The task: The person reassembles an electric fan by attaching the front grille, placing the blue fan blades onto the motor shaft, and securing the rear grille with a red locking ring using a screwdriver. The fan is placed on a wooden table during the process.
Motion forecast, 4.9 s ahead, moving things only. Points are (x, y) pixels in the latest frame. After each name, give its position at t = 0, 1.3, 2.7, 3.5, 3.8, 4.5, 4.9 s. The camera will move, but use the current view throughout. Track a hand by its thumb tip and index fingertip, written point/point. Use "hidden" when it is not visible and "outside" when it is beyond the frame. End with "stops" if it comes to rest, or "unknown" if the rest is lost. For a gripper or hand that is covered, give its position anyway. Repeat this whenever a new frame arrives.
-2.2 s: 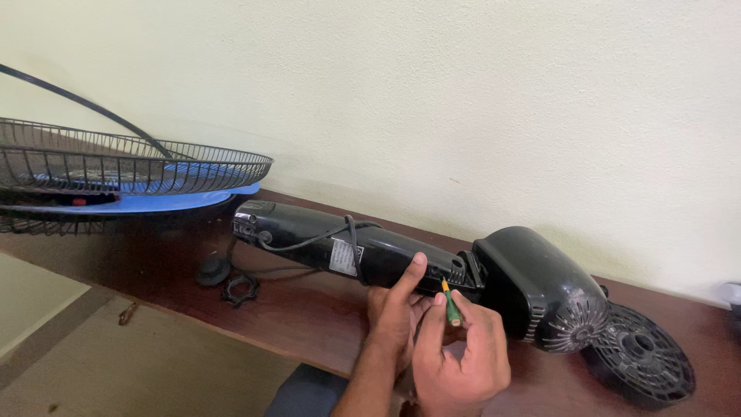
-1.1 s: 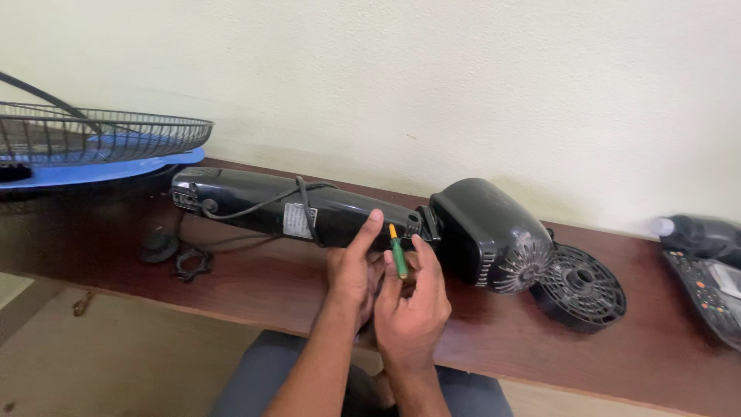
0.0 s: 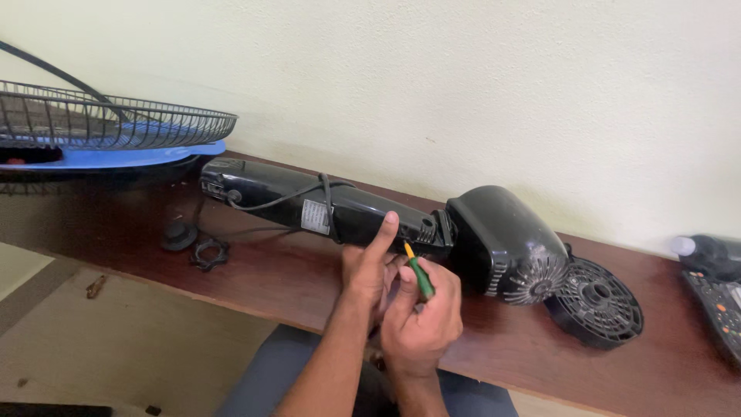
black and red fan body with motor: (413, 227) (412, 214) (416, 208) stops
green and yellow screwdriver: (417, 268) (567, 284) (569, 291) (558, 299) (533, 304) (542, 286) (553, 271)
left hand: (394, 218)/(390, 216) (434, 243)/(395, 220) (473, 272)/(456, 249) (459, 268)/(450, 242) (475, 285)/(446, 243) (471, 268)/(449, 246) (473, 269)/(446, 251)
right hand: (407, 265)/(423, 260) (548, 252)/(553, 275) (552, 262)/(549, 277) (570, 286)/(542, 285) (561, 294)/(528, 290) (531, 266)/(552, 281) (539, 257)/(585, 268)

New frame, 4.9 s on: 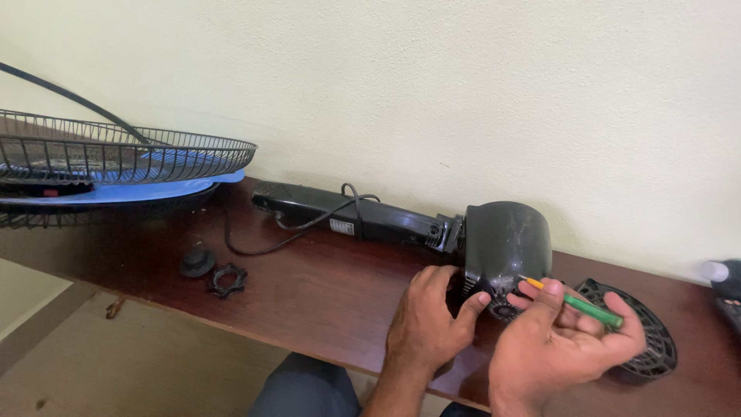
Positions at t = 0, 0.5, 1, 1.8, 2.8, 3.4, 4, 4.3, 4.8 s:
green and yellow screwdriver: (568, 299) (546, 292) (541, 283) (540, 282) (540, 283) (540, 283) (534, 287) (507, 290) (479, 290)
left hand: (485, 295)/(456, 275) (485, 295)/(457, 276) (486, 295)/(458, 275) (484, 297)/(456, 276) (484, 295)/(456, 274) (483, 294)/(456, 274) (482, 295)/(454, 275) (475, 286)/(449, 267) (461, 279)/(455, 270)
right hand: (554, 284)/(602, 296) (530, 283)/(582, 276) (525, 275)/(578, 265) (524, 273)/(573, 265) (525, 274)/(567, 273) (523, 273)/(565, 273) (521, 276)/(560, 277) (493, 278)/(526, 282) (471, 285)/(487, 284)

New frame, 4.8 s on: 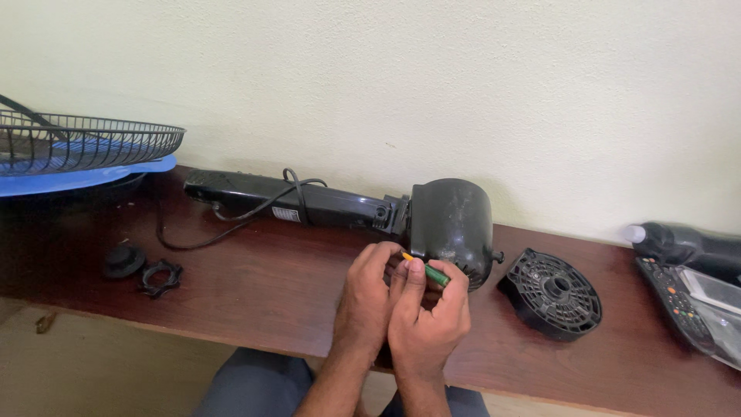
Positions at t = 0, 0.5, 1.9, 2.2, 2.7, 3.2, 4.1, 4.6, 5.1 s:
green and yellow screwdriver: (424, 268) (420, 265) (420, 265) (423, 264) (389, 268) (382, 270) (454, 290) (516, 280) (519, 266)
left hand: (408, 258)/(403, 250) (402, 259)/(399, 256) (392, 254)/(391, 255) (392, 256)/(391, 257) (370, 248)/(372, 243) (365, 253)/(367, 240) (399, 273)/(397, 277) (419, 275)/(402, 249) (419, 262)/(395, 248)
right hand: (416, 263)/(431, 261) (422, 263)/(430, 261) (426, 261)/(437, 261) (426, 259)/(437, 260) (389, 269)/(394, 256) (383, 275)/(391, 258) (481, 280)/(480, 288) (510, 257)/(500, 263) (514, 251)/(493, 265)

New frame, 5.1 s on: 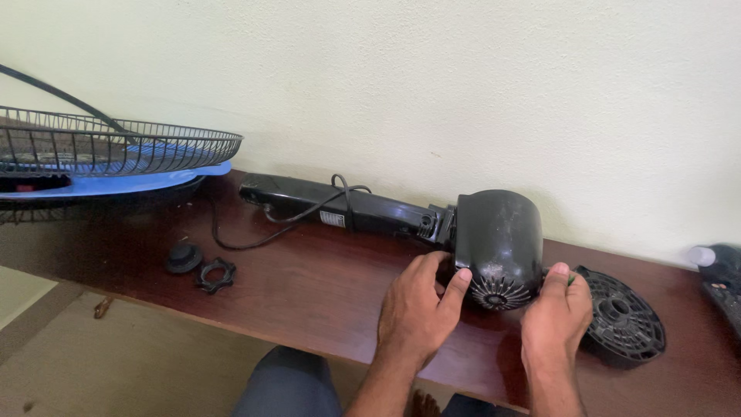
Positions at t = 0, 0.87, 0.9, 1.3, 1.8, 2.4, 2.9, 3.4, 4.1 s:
green and yellow screwdriver: (570, 279) (561, 283) (562, 283) (562, 286) (564, 285) (566, 283) (567, 283) (566, 291) (572, 295)
right hand: (564, 264)/(540, 277) (552, 255)/(540, 269) (551, 256)/(540, 270) (558, 257)/(546, 266) (558, 257)/(546, 265) (562, 264)/(547, 269) (560, 266)/(544, 273) (561, 267)/(554, 271) (550, 268)/(546, 274)

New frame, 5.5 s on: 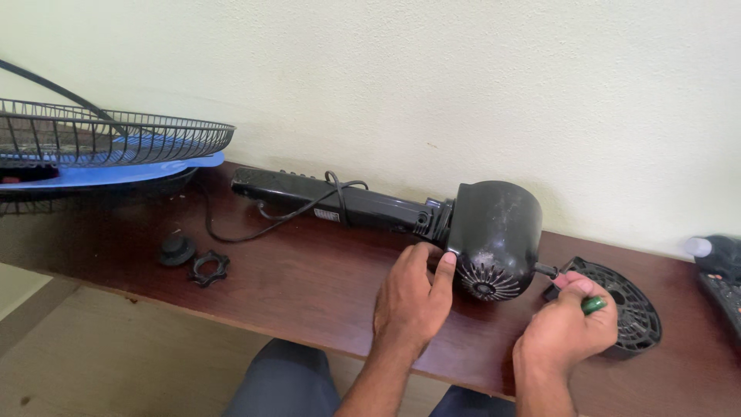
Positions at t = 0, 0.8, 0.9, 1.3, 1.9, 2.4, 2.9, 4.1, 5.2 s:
black and red fan body with motor: (413, 217) (408, 218) (408, 218) (408, 221) (407, 221) (407, 222) (401, 221) (406, 218) (392, 228)
green and yellow screwdriver: (589, 306) (566, 301) (562, 300) (560, 297) (522, 306) (480, 268) (539, 271) (576, 276) (563, 275)
left hand: (449, 256)/(438, 260) (456, 268)/(441, 256) (456, 270)/(441, 258) (475, 286)/(442, 271) (480, 295)/(441, 273) (446, 263)/(434, 257) (401, 240)/(351, 230) (455, 263)/(433, 260) (442, 280)/(404, 246)
right hand: (582, 279)/(578, 274) (545, 265)/(540, 271) (540, 266)/(537, 270) (561, 275)/(532, 270) (576, 295)/(536, 276) (477, 257)/(479, 254) (520, 264)/(531, 279) (511, 246)/(552, 267) (485, 289)/(541, 266)

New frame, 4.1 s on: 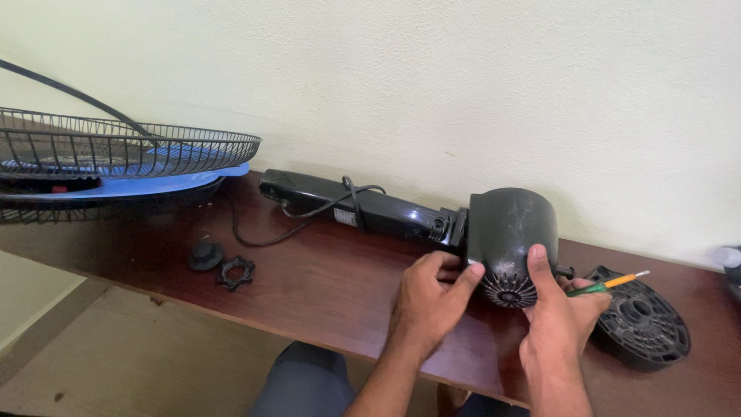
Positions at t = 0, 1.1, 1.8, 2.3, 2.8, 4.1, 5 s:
black and red fan body with motor: (430, 225) (416, 234) (421, 231) (421, 229) (423, 230) (430, 233) (428, 234)
green and yellow screwdriver: (602, 286) (588, 284) (597, 283) (615, 265) (621, 272) (581, 287) (579, 294)
left hand: (478, 269)/(456, 266) (465, 285)/(427, 251) (467, 293)/(425, 262) (445, 251)/(420, 244) (428, 235)/(431, 254) (463, 280)/(446, 263) (469, 286)/(408, 224)
right hand: (535, 254)/(577, 277) (509, 295)/(565, 274) (510, 308)/(572, 253) (562, 240)/(580, 265) (545, 234)/(589, 269) (503, 309)/(558, 264) (504, 297)/(559, 286)

